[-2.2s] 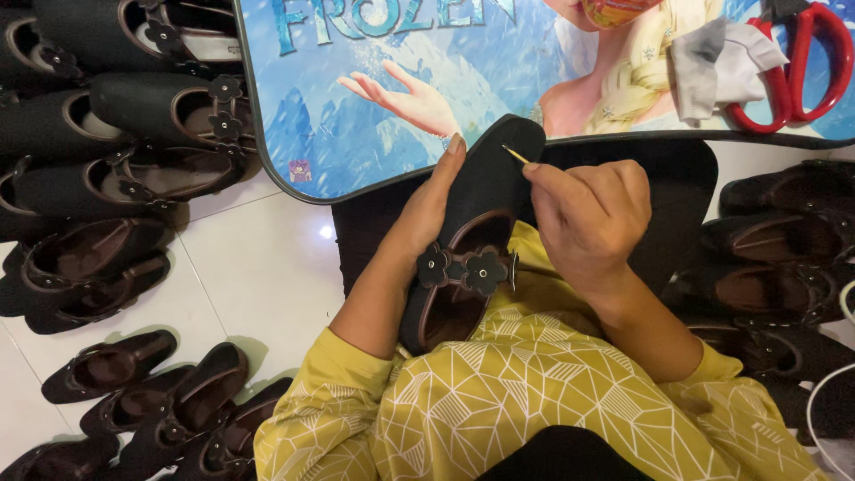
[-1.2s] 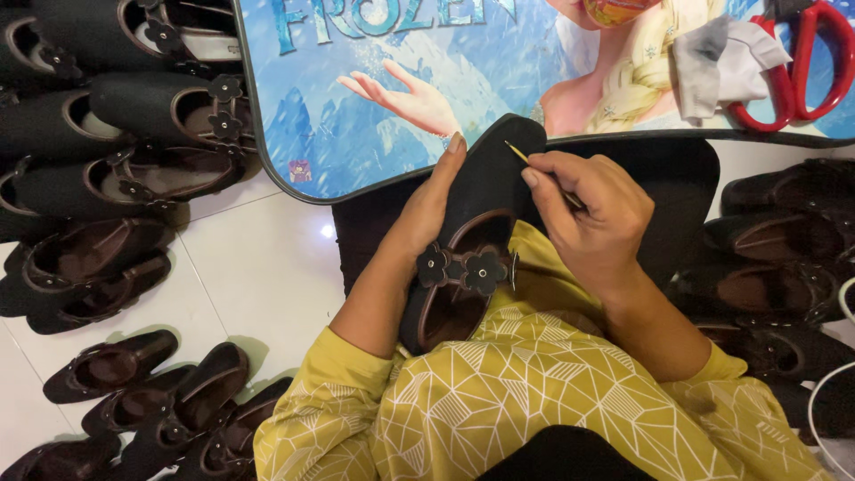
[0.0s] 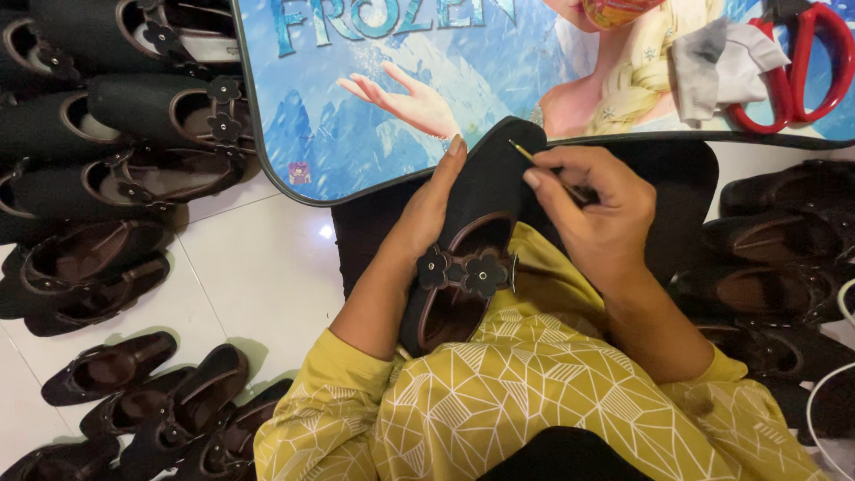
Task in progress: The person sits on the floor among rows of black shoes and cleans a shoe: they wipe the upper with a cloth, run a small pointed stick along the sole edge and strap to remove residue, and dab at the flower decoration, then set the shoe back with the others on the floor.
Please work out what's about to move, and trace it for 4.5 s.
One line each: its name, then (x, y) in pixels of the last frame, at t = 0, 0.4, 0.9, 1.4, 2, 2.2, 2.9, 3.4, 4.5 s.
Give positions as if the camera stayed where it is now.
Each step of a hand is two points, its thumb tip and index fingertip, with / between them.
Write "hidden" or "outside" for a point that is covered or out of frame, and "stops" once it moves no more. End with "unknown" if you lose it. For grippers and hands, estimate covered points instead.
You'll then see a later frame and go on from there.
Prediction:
thin pointed stick: (538, 164) (516, 171) (525, 162) (533, 164) (535, 164) (538, 173) (532, 173) (529, 171) (528, 164)
left hand: (450, 145)/(466, 138) (449, 145)/(467, 138) (449, 148)/(470, 143) (449, 149)/(473, 149) (453, 148)/(488, 161) (452, 153)/(491, 168) (451, 154)/(476, 159) stops
right hand: (536, 175)/(547, 160) (533, 180)/(530, 172) (535, 175)/(539, 165) (537, 171)/(545, 161) (540, 173)/(548, 163) (541, 181)/(549, 172) stops

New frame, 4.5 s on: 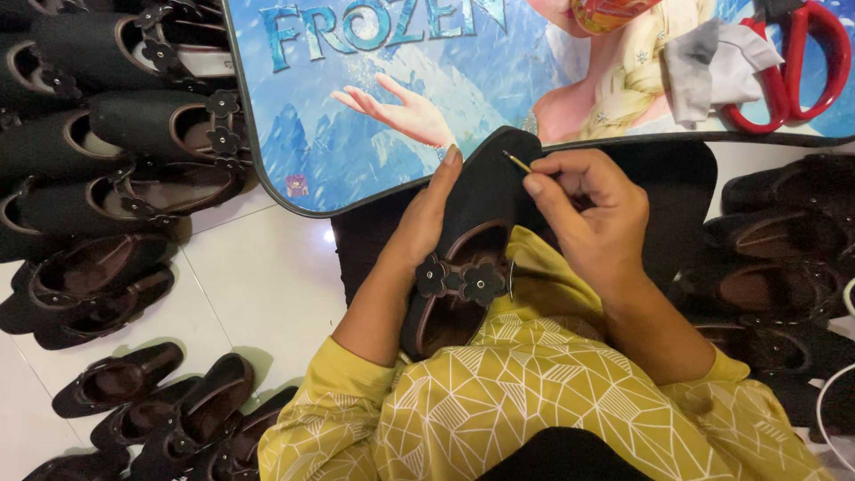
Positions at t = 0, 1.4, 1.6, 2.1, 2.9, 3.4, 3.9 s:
black shoe with flower strap: (468, 244) (456, 245) (453, 245) (450, 244) (449, 238) stops
thin pointed stick: (526, 167) (503, 181) (508, 174) (520, 155) (472, 127) stops
small white-grey cloth: (716, 69) (716, 69) (716, 69) (716, 69) (706, 59) (463, 179) (474, 192)
left hand: (445, 157)/(475, 161) (433, 160)/(477, 164) (430, 158)/(476, 165) (426, 159)/(440, 143) (423, 149)/(483, 159) (429, 150)/(458, 140) (436, 153)/(455, 136)
right hand: (536, 180)/(542, 172) (515, 183)/(524, 179) (518, 179)/(526, 175) (527, 168)/(532, 164) (613, 93)/(625, 76) (487, 196)/(479, 182) (478, 164)/(486, 159)

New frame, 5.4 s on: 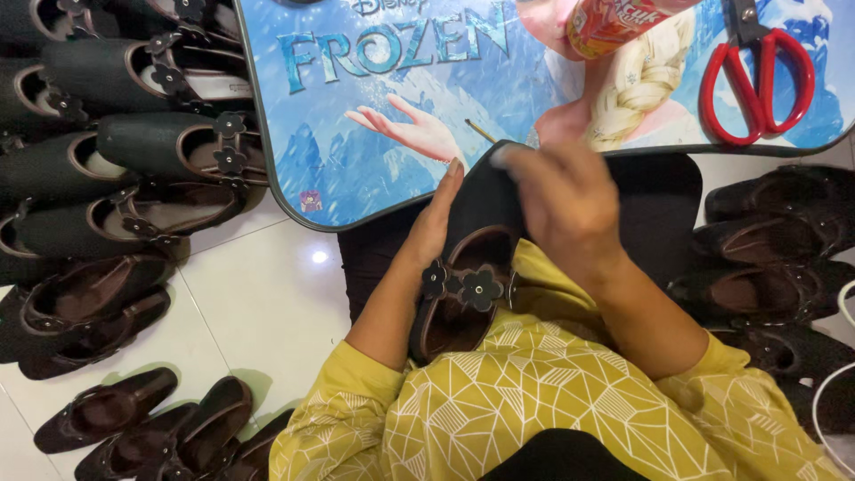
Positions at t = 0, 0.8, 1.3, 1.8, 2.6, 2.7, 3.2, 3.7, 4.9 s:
black shoe with flower strap: (472, 251) (474, 252) (471, 252) (471, 255) (462, 267) (471, 279) (469, 296) (466, 303) (437, 270)
small white-grey cloth: (504, 156) (561, 127) (552, 184) (518, 182) (516, 267) (531, 239) (557, 293) (531, 285) (511, 298)
left hand: (455, 169)/(465, 146) (449, 168)/(469, 160) (448, 164)/(496, 164) (448, 171)/(498, 173) (448, 183)/(523, 201) (465, 205)/(540, 233) (462, 206)/(546, 265) (440, 214)/(524, 247) (383, 209)/(465, 217)
right hand: (509, 189)/(494, 169) (562, 148)/(552, 129) (564, 203)/(550, 180) (536, 205)/(524, 182) (521, 259)/(517, 257) (538, 226)/(536, 223) (570, 264)/(572, 260) (545, 284)/(540, 276) (515, 283)/(508, 271)

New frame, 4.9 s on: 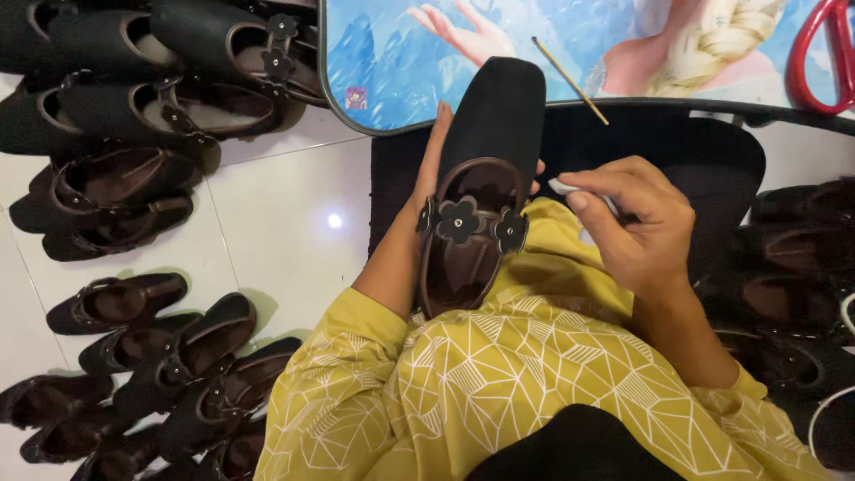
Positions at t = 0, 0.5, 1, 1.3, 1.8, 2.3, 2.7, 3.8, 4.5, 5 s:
black shoe with flower strap: (481, 184) (477, 177) (478, 172) (481, 177) (475, 176) (419, 168) (402, 101) (412, 103) stops
thin pointed stick: (570, 80) (570, 80) (570, 80) (570, 80) (570, 80) (570, 80) (555, 96) (518, 186) (519, 184) (501, 249)
small white-grey cloth: (577, 195) (523, 217) (458, 245) (503, 278) (606, 187) outside stops
left hand: (437, 102)/(525, 129) (434, 97)/(486, 98) (444, 93)/(480, 95) (452, 95)/(488, 104) (433, 108)/(485, 116) (383, 165)/(425, 137) (378, 89)/(418, 85) (396, 86)/(419, 86) stops
right hand: (574, 197)/(571, 179) (534, 219)/(532, 202) (491, 260)/(475, 241) (507, 280)/(510, 269) (617, 178)/(625, 163) (591, 83)/(615, 43) (583, 109)/(586, 105) (532, 178)/(521, 165) (539, 177)/(525, 170) (519, 236)/(515, 228)

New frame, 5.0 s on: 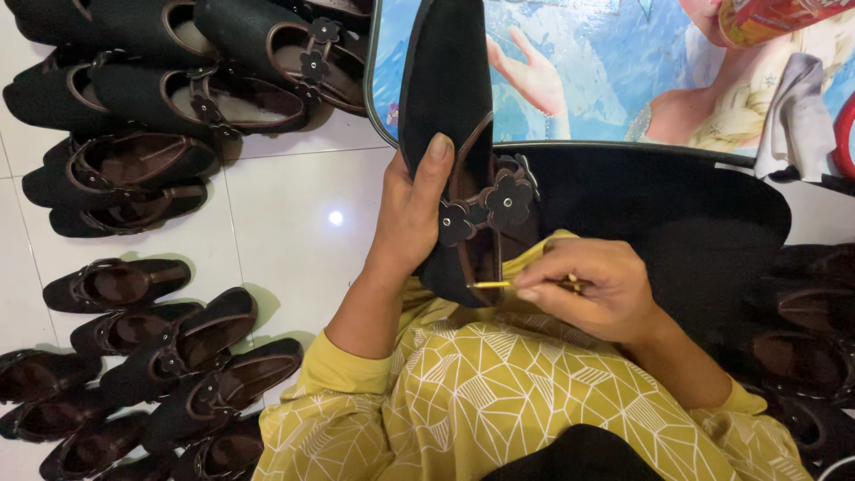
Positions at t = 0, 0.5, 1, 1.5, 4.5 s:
black shoe with flower strap: (452, 151) (452, 155) (461, 187) (458, 182) (185, 271)
thin pointed stick: (513, 283) (522, 257) (546, 242) (526, 279) (621, 0)
left hand: (443, 139)/(461, 131) (395, 134)/(440, 141) (406, 125)/(512, 146) (396, 131)/(507, 147) (139, 192)/(81, 196)
right hand: (535, 278)/(532, 272) (547, 266)/(543, 256) (559, 254)/(566, 239) (544, 280)/(544, 272) (619, 31)/(622, 32)

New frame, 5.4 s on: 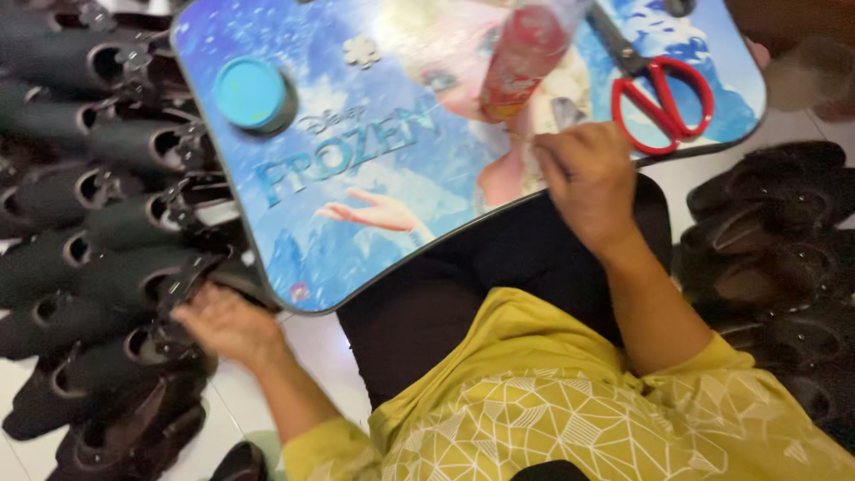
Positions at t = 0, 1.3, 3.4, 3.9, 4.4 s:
thin pointed stick: (529, 140) (547, 113) stops
small white-grey cloth: (566, 114) (602, 3) hidden (451, 251) (474, 227)
black shoe with flower strap: (160, 278) (382, 198) (427, 184) (414, 179) (411, 171)
left hand: (149, 302)/(172, 280) (420, 251)/(393, 211) (410, 268)/(453, 258) (409, 257)/(438, 242) (401, 251)/(394, 218)
right hand: (542, 154)/(544, 142) outside unknown

